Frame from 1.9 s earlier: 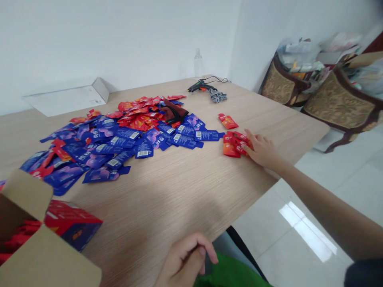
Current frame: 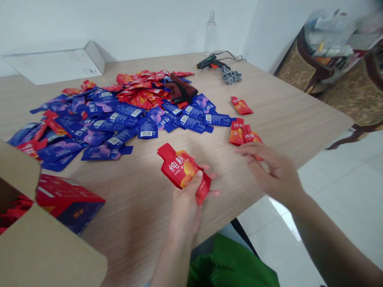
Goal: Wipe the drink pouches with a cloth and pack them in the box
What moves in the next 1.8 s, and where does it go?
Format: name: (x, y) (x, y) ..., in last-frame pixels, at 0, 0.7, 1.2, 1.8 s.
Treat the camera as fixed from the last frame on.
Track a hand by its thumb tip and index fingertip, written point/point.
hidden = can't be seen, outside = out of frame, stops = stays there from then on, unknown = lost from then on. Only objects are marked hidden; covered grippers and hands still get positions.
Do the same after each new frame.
bunch of red drink pouches: (184, 171) (202, 169) (193, 176) (195, 167)
left hand: (205, 170)/(195, 159) (208, 164)/(217, 165) (207, 173)/(205, 171) (205, 164)/(212, 166)
right hand: (243, 160)/(231, 155) (230, 181)/(220, 160) (228, 141)/(229, 135) (225, 186)/(213, 161)

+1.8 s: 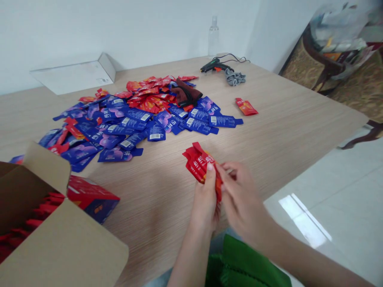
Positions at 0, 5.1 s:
bunch of red drink pouches: (202, 167) (77, 207)
left hand: (212, 163)/(219, 165) (83, 219)/(81, 187)
right hand: (232, 183)/(220, 160) (30, 202)/(35, 205)

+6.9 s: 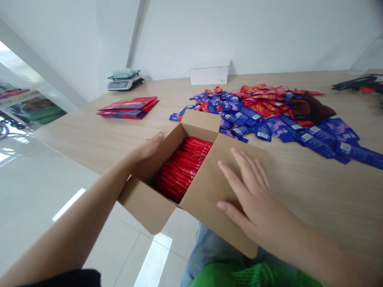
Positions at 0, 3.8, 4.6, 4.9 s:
open red and blue cardboard box: (183, 170) (171, 131) stops
dark brown cloth: (310, 108) (275, 164) (273, 175) (255, 165)
blue drink pouch: (263, 132) (277, 181) (250, 155) (248, 151)
left hand: (166, 135)/(170, 136) (253, 168)/(262, 170) (235, 150)/(256, 152) (233, 145)/(251, 144)
right hand: (220, 200)/(217, 163) (276, 161)/(259, 152) (269, 177)/(250, 164) (253, 173)/(235, 161)

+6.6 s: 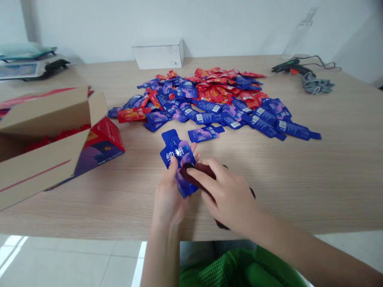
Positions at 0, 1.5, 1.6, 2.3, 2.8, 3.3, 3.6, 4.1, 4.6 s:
dark brown cloth: (206, 177) (200, 153) (197, 157) (197, 181) (189, 165) (196, 146) (202, 169) (249, 186) (263, 199)
blue drink pouch: (180, 163) (192, 182) (190, 183) (175, 164) (176, 168) (178, 168) (182, 170) (149, 142) (146, 145)
left hand: (176, 154)/(188, 147) (193, 166)/(200, 161) (188, 166)/(197, 161) (163, 158)/(184, 150) (160, 158)/(180, 148) (157, 154)/(177, 142) (164, 158)/(191, 150) (154, 147)/(147, 135) (153, 144)/(139, 132)
right hand: (204, 184)/(187, 169) (199, 155)/(180, 143) (194, 158)/(178, 151) (196, 195)/(176, 185) (191, 172)/(171, 160) (198, 154)/(177, 139) (205, 180)/(187, 165) (247, 180)/(224, 173) (264, 190)/(239, 180)

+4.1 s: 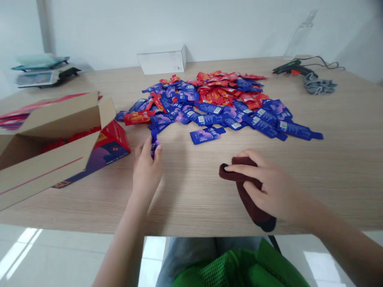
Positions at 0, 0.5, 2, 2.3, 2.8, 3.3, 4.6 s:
dark brown cloth: (248, 185) (263, 197) (244, 159) (211, 180) (211, 169) (242, 163) (235, 190)
blue drink pouch: (154, 143) (152, 146) (153, 155) stops
blue drink pouch: (206, 136) (206, 136) (209, 170) (196, 162) (198, 161) (197, 154) (208, 156)
left hand: (159, 147)/(153, 136) (158, 145)/(145, 134) (198, 158)/(215, 154) (186, 155)/(206, 151) (189, 158)/(204, 152) (190, 156)/(201, 148) (227, 179)/(233, 165)
right hand: (247, 179)/(225, 172) (264, 189)/(239, 180) (243, 156)/(227, 137) (207, 190)/(191, 174) (211, 173)/(195, 158) (240, 162)/(218, 148) (218, 163)/(214, 150)

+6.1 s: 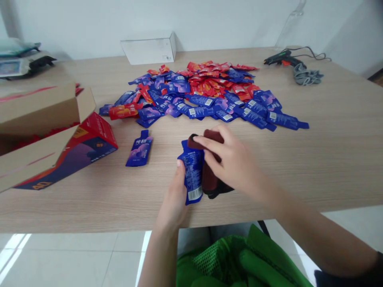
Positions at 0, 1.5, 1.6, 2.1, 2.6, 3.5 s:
dark brown cloth: (211, 161) (188, 171) (196, 188) (194, 162) (235, 177) (245, 184)
blue drink pouch: hidden (175, 148) (174, 159) (176, 158) (129, 137) (147, 139)
right hand: (206, 150)/(193, 140) (196, 190)/(173, 182) (201, 196)/(178, 193) (199, 179)/(176, 168) (233, 170)/(215, 160) (246, 176)/(228, 163)

